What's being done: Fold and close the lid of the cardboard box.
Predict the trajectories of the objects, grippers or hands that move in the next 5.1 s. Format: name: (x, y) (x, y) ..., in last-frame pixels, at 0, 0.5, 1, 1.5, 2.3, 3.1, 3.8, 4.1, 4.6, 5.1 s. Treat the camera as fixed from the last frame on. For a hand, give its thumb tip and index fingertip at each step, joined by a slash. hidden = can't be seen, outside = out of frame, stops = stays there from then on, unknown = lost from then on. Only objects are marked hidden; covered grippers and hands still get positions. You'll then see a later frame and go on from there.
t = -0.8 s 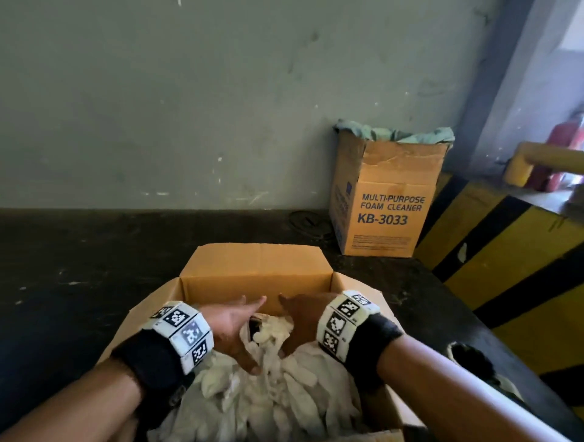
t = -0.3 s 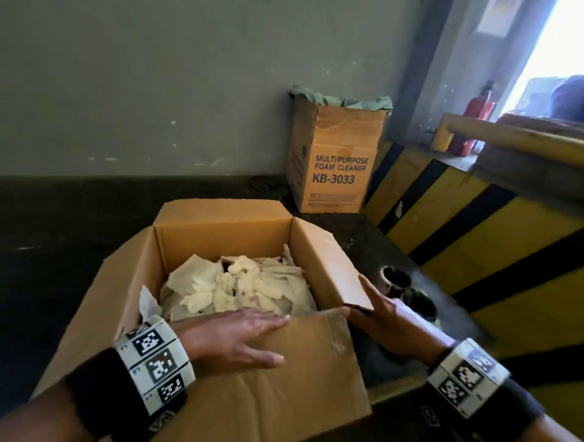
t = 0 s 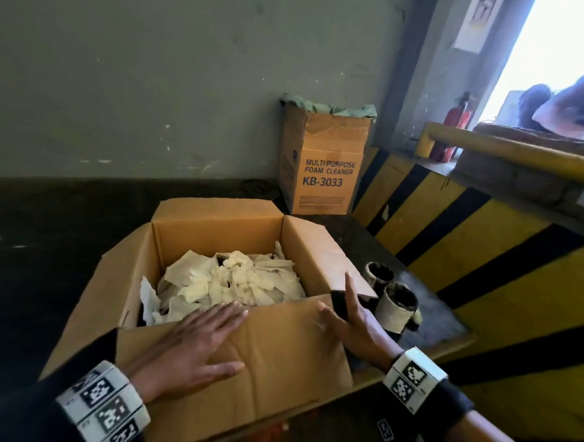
brown Glodway cardboard box: (226, 296) (209, 308) (206, 306) (225, 274) (225, 238) (236, 290) (240, 313) (240, 283) (232, 268) (214, 275)
left hand: (247, 366)/(253, 306) (146, 371)/(153, 329) (137, 346)/(72, 290) (194, 325)/(204, 306) (183, 207)/(154, 182) (201, 308)/(196, 278) (195, 367)/(205, 300) (180, 256)/(176, 214) (181, 272)/(166, 253) (160, 269)/(144, 255)
right hand: (321, 303)/(347, 269) (265, 319)/(285, 261) (245, 348)/(249, 305) (260, 350)/(244, 306) (267, 201)/(277, 181) (279, 297)/(261, 270) (305, 345)/(279, 278) (293, 246)/(282, 220) (280, 251)/(272, 234) (258, 255)/(256, 237)

